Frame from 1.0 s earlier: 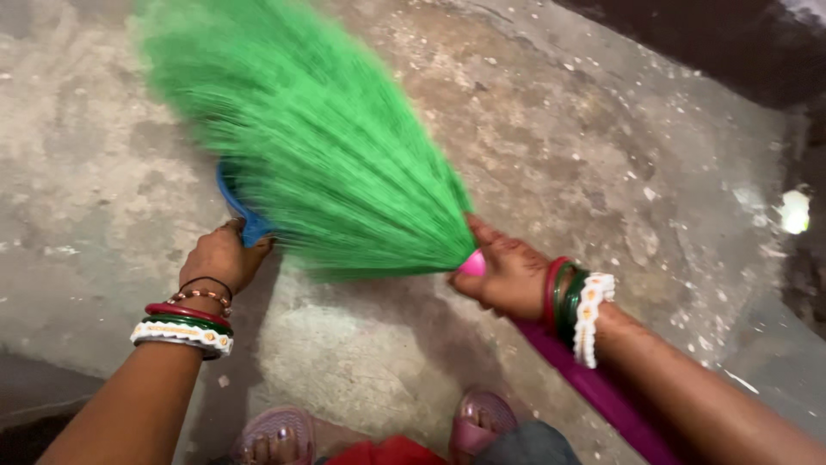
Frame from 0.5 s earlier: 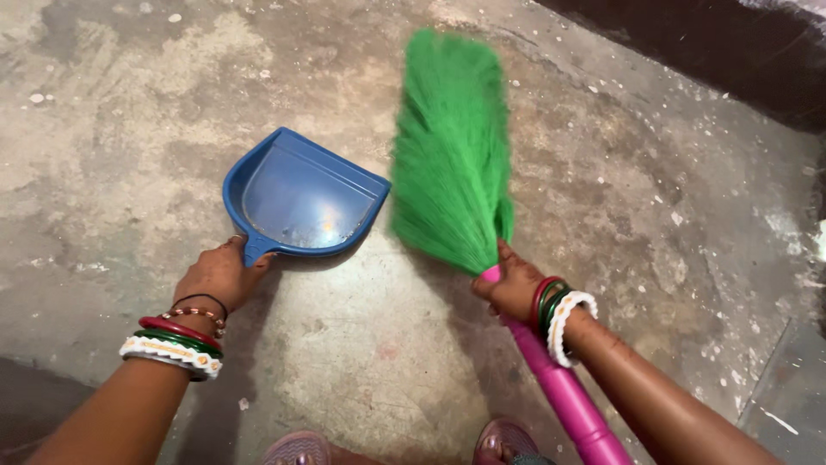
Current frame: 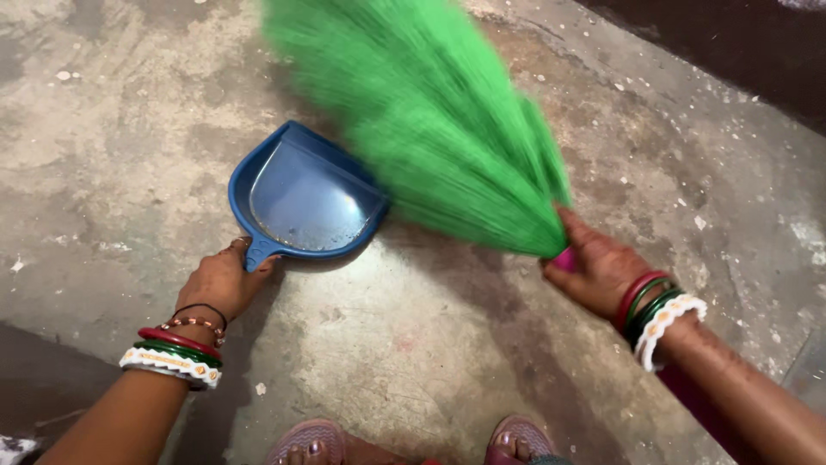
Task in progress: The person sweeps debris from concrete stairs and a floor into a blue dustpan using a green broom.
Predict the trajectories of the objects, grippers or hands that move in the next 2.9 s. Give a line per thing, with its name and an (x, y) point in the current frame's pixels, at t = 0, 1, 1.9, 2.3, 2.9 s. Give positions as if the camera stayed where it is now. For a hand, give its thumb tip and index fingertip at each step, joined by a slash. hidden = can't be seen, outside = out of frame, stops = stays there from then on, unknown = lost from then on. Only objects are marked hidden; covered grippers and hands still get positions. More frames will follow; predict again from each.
green broom with pink handle: (506, 200) (516, 201) (522, 221) (451, 261) (502, 212)
right hand: (538, 274)/(546, 199) (536, 263)/(541, 196) (532, 280)/(556, 214) (470, 315)/(503, 257) (493, 247)/(513, 220)

